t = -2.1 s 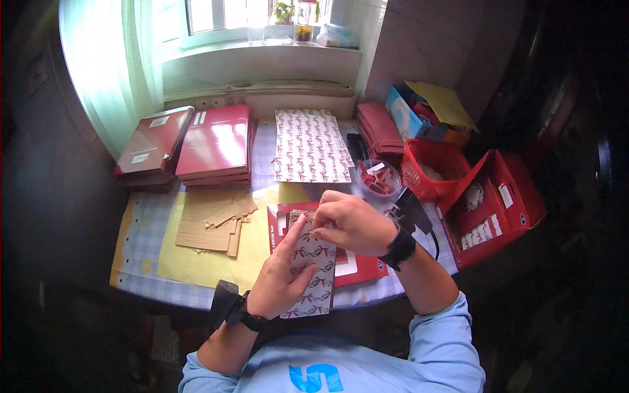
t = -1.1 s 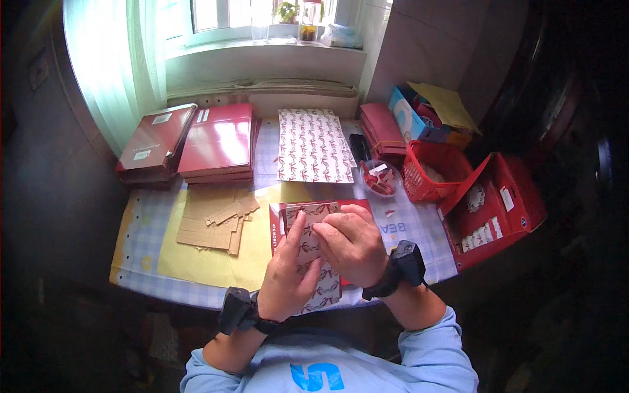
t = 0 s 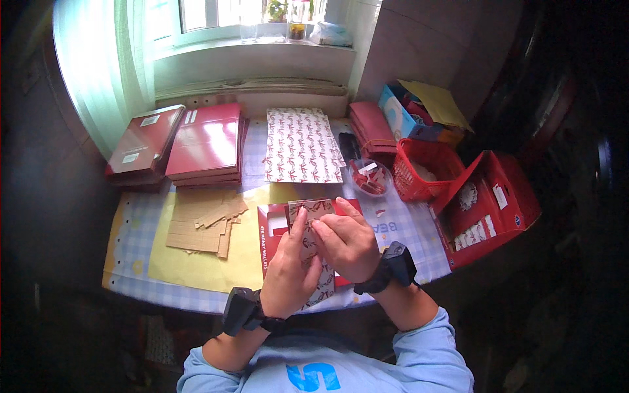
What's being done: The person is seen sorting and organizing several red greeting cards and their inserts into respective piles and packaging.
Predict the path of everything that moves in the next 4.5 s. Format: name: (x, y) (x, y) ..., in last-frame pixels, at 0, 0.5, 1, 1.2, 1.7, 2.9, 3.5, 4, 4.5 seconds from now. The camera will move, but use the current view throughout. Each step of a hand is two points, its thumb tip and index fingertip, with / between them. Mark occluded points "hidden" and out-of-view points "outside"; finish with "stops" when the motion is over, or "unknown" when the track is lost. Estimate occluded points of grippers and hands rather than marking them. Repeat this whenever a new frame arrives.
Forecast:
stack of white bow-patterned money wallets: (312, 253) (313, 249) (300, 235) (300, 235) (300, 235) (300, 235) (300, 235) (307, 241) (310, 244)
left hand: (317, 258)/(301, 209) (316, 253)/(300, 203) (303, 236)/(295, 206) (302, 236)/(296, 213) (296, 240)/(292, 215) (295, 242)/(291, 217) (296, 241)/(287, 212) (311, 246)/(293, 200) (299, 242)/(290, 204)
right hand: (320, 233)/(319, 224) (360, 214)/(361, 209) (391, 210)/(392, 212) (392, 219)/(390, 207) (455, 376)/outside (465, 369)/outside (363, 297)/(331, 282) (328, 214)/(329, 187) (327, 215)/(328, 192)

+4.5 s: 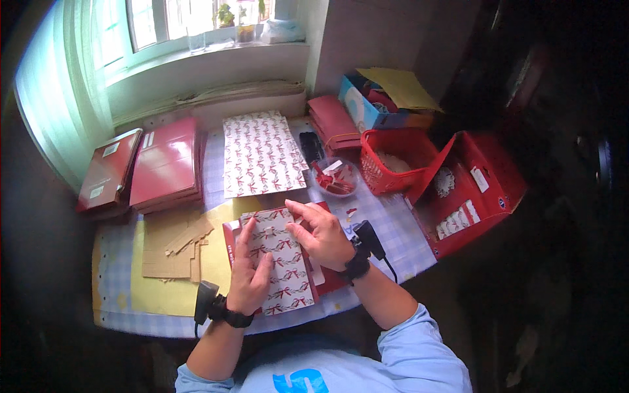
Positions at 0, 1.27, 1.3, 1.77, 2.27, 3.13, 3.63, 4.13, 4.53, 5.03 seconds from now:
small red greeting label: hidden hidden hidden (300, 227) (287, 243) (295, 239) (285, 250) (284, 249) (273, 233) (272, 234)
left hand: (268, 257)/(253, 220) (266, 255)/(271, 248) (266, 255)/(271, 249) (269, 255)/(277, 246) (276, 252)/(276, 250) (273, 252)/(278, 252) (278, 254)/(277, 254) (277, 252)/(276, 256) (285, 265)/(274, 261) (287, 266)/(271, 264)
right hand: (293, 225)/(291, 201) (343, 183)/(345, 180) (344, 183)/(346, 179) (309, 227)/(308, 221) (293, 250)/(290, 234) (299, 242)/(294, 236) (292, 256)/(290, 247) (295, 254)/(291, 246) (290, 240)/(285, 232) (291, 242)/(282, 232)

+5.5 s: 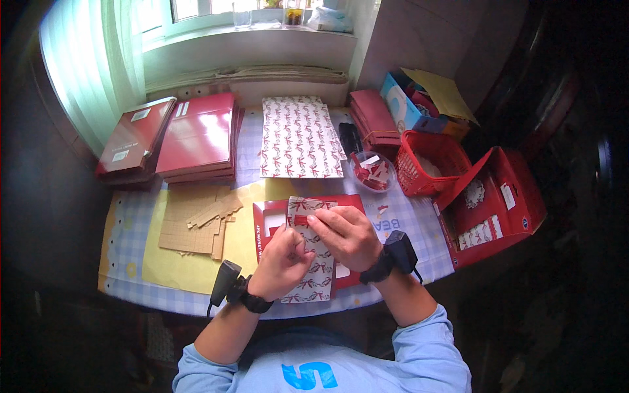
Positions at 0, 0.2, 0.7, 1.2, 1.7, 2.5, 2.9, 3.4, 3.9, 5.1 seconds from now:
stack of white bow-patterned money wallets: (311, 250) (310, 249) (321, 247) (321, 247) (323, 238) (336, 230) (335, 288) (340, 297) (352, 309) (391, 278)
small red greeting label: (304, 220) (303, 221) (318, 225) (320, 230) (329, 221) (343, 208) (355, 271) hidden hidden (416, 275)
left hand: (312, 256)/(298, 253) (311, 256)/(298, 254) (312, 256)/(299, 256) (312, 254)/(260, 213) (312, 242)/(281, 201) (307, 251)/(308, 233) (300, 291)/(308, 275) (300, 297)/(303, 288) (304, 302)/(318, 283) (296, 256)/(319, 231)
right hand: (324, 235)/(315, 220) (323, 239)/(313, 220) (330, 235)/(335, 203) (330, 249)/(323, 219) (320, 239)/(315, 216) (337, 236)/(332, 210) (366, 271)/(344, 254) (356, 297)/(345, 284) (372, 310)/(364, 297) (413, 273)/(405, 263)

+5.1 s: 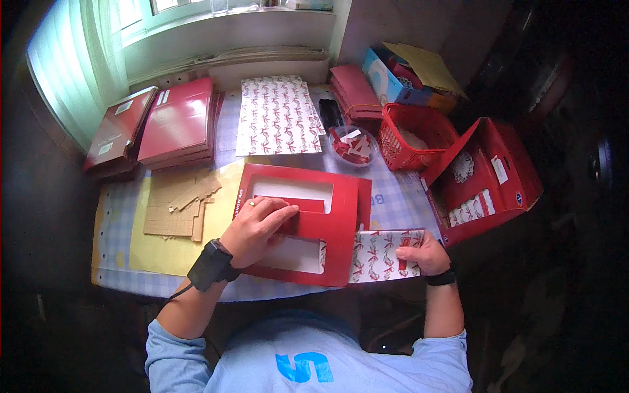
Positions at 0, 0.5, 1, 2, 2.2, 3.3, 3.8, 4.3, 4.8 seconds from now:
stack of white bow-patterned money wallets: (371, 255) (362, 250) (326, 266) hidden hidden hidden hidden hidden hidden
small red greeting label: (403, 253) (393, 248) (368, 264) hidden hidden hidden hidden hidden hidden
red windowed packaging sleeve: (299, 225) (305, 221) (298, 238) (250, 264) (224, 274) (195, 271) (199, 280) (208, 278) (202, 264)
left hand: (276, 235)/(296, 208) (286, 235)/(305, 207) (274, 250)/(290, 219) (200, 210)/(213, 206) (191, 204)/(209, 191) (173, 207)/(184, 180) (175, 207)/(185, 178) unknown
right hand: (400, 251)/(391, 241) (388, 246)/(379, 238) (374, 262)/(360, 255) (328, 290)/(310, 275) (294, 301)/(279, 284) (281, 294)/(258, 276) (248, 296)/(235, 280) (298, 317)/(294, 303) (260, 302)/(257, 279)

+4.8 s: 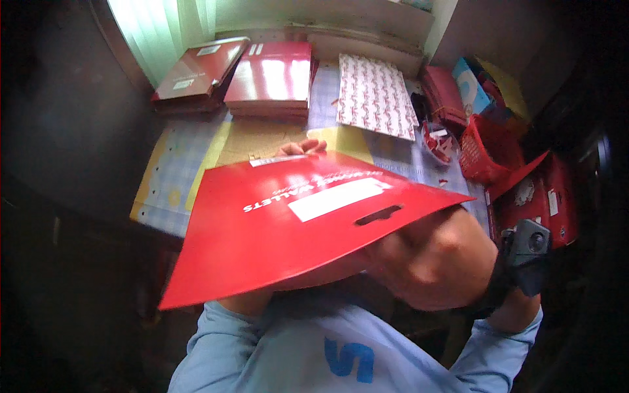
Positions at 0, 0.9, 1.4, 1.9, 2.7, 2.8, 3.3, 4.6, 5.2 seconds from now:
stack of white bow-patterned money wallets: hidden (480, 172) (389, 225) (395, 219) (392, 216) (391, 216) (384, 220) (365, 233) (373, 260)
small red greeting label: hidden hidden (394, 225) (389, 224) (390, 227) (389, 227) (387, 228) (368, 235) (369, 239)
red windowed packaging sleeve: (300, 218) (363, 120) (360, 203) (357, 201) (355, 205) (354, 204) (359, 207) (346, 209) (345, 209)
left hand: (294, 155)/(310, 141) (309, 183)/(320, 156) (320, 210)/(317, 212) (359, 242)/(361, 195) (350, 219)/(359, 192) (348, 217)/(359, 192) (349, 218)/(359, 192) (326, 215)/(340, 193) (281, 107)/(272, 88)
right hand: (373, 267)/(375, 242) (420, 166)/(418, 134) (398, 204)/(401, 193) (394, 211)/(410, 184) (392, 218)/(409, 187) (392, 219)/(409, 187) (397, 215)/(406, 189) (406, 208)/(411, 192) (389, 140)/(391, 129)

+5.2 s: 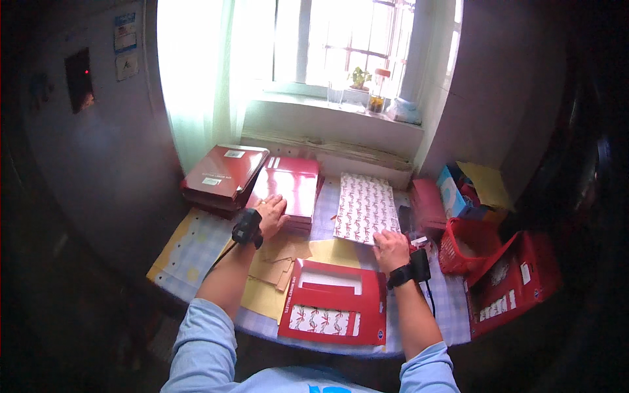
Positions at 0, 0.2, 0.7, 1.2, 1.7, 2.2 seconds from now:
glossy red card sheet with two white strips: (286, 187) (285, 185) (286, 181) (333, 231) (347, 250) (378, 269)
left hand: (287, 217)/(282, 199) (281, 215)/(283, 206) (277, 209)/(275, 207) (321, 271)/(326, 263) (310, 282)/(298, 213) (336, 308)/(326, 228)
right hand: (374, 247)/(376, 238) (376, 240)/(377, 236) (369, 246)/(372, 234) (367, 229)/(352, 241) (392, 278)/(380, 268) (415, 316)/(404, 294)

